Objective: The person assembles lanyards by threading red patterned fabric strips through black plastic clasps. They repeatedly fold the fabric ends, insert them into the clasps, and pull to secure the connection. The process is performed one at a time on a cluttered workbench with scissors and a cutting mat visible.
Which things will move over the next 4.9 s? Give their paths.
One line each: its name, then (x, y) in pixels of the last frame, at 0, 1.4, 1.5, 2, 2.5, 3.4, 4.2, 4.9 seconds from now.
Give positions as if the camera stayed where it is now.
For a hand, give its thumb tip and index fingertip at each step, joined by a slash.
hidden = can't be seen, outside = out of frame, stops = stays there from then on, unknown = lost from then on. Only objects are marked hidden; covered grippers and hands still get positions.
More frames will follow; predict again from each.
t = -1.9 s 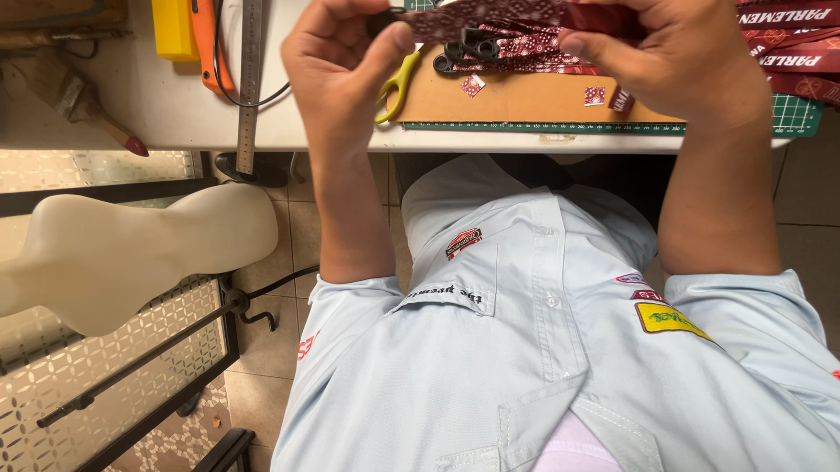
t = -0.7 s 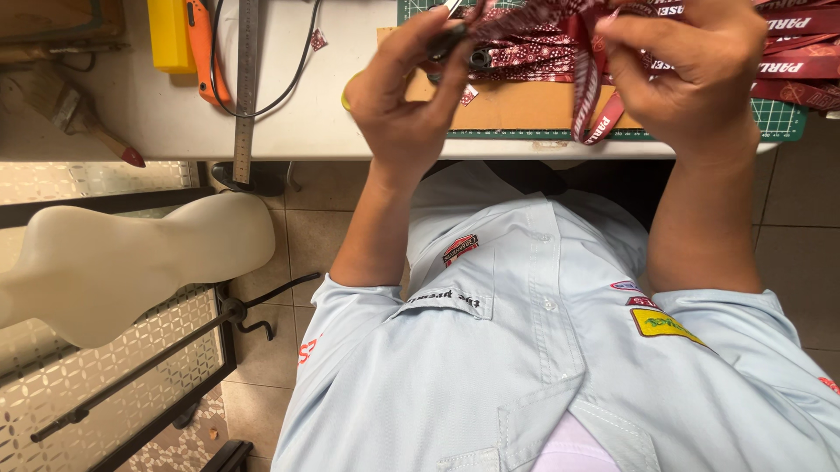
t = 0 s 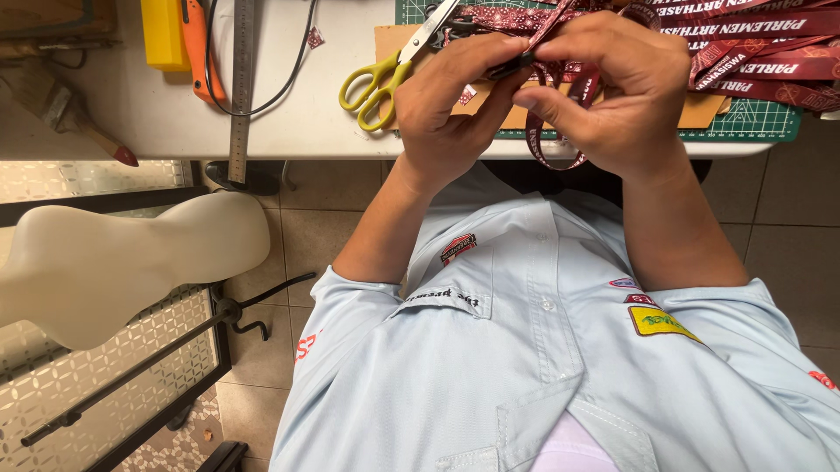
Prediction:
red patterned lanyard strap: (551, 46) (574, 94) (574, 93) (578, 91) (578, 132) (460, 71) (472, 62) (505, 58)
black plastic clasp: (512, 64) (523, 122) (523, 122) (525, 122) (520, 105) hidden (322, 43) (318, 48)
left hand: (522, 73)/(513, 46) (540, 127)/(532, 107) (539, 127)/(531, 108) (540, 128)/(535, 107) (534, 114)/(531, 83) (352, 16)/outside (341, 47)/(318, 23) (326, 46)/(317, 27)
right hand: (522, 87)/(547, 53) (592, 92)/(632, 44) (595, 91)/(634, 47) (597, 76)/(630, 54) (578, 70)/(589, 37) (510, 91)/(520, 99) (587, 60)/(587, 72) (709, 25)/(705, 39)

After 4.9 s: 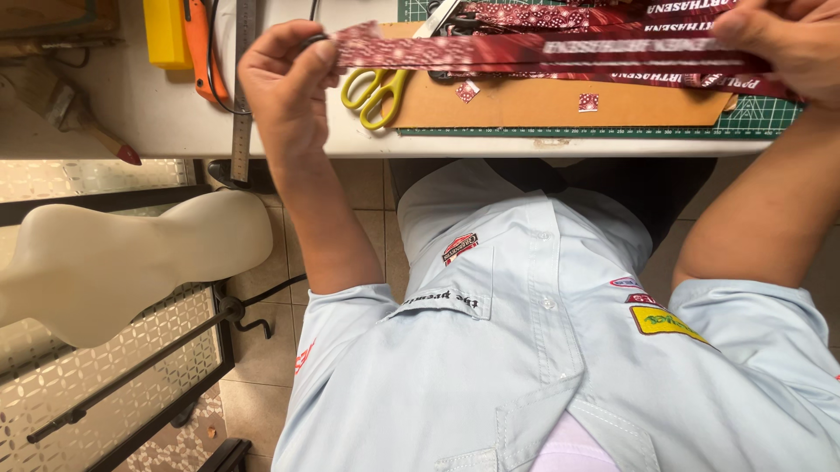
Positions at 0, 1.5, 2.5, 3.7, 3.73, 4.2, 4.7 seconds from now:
red patterned lanyard strap: (505, 54) (565, 50) (559, 59) (565, 52) (566, 51) (571, 34) (602, 75)
black plastic clasp: (315, 46) (512, 64) (524, 67) (532, 66) (532, 65) (551, 54) (545, 58)
left hand: (323, 44)/(313, 24) (530, 75)/(527, 38) (523, 75)/(535, 41) (535, 79)/(517, 67) (536, 79)/(520, 66) (531, 71)/(542, 44) (537, 77)/(532, 46)
right hand: (718, 16)/(715, 31) (547, 70)/(562, 19) (568, 69)/(580, 49) (556, 82)/(569, 63) (557, 81)/(570, 63) (569, 76)/(580, 58) (567, 72)/(578, 59)

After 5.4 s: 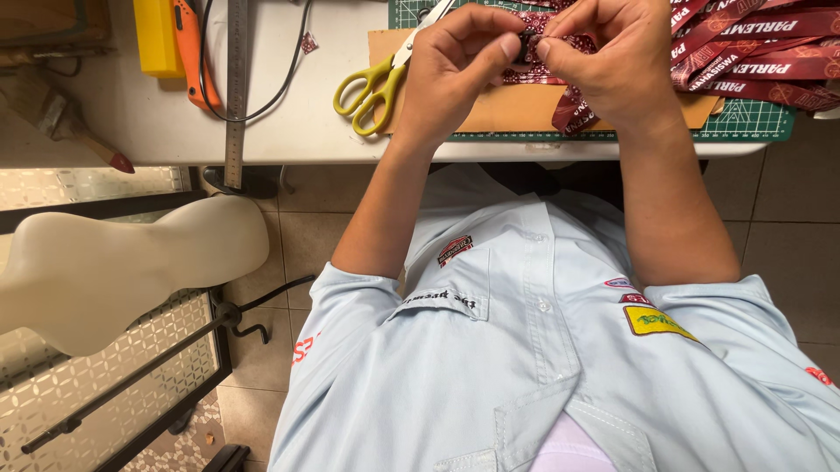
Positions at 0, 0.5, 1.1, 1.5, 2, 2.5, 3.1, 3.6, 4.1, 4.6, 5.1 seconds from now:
red patterned lanyard strap: (571, 105) (566, 109) (565, 112) (563, 109) (559, 113) (538, 25) (568, 3) (526, 10) (534, 14) (539, 23) (541, 8)
black plastic clasp: (528, 47) (522, 42) (521, 45) (518, 42) (506, 39) (494, 10) (565, 56) (536, 82) (541, 90) (543, 91) hidden
left hand: (512, 49)/(516, 27) (514, 56)/(512, 31) (510, 56)/(512, 36) (518, 58)/(513, 30) (516, 48)/(503, 24) (515, 24)/outside (559, 82)/(553, 70) (525, 35)/outside (515, 38)/outside (527, 39)/(530, 12) (528, 32)/outside
right hand: (544, 44)/(554, 46) (536, 50)/(541, 52) (535, 55)/(541, 56) (537, 44)/(543, 48) (523, 48)/(529, 46) (535, 43)/(549, 63) (569, 13)/(565, 10) (532, 59)/(540, 42) (541, 53)/(553, 15) (540, 58)/(551, 23) (559, 37)/outside

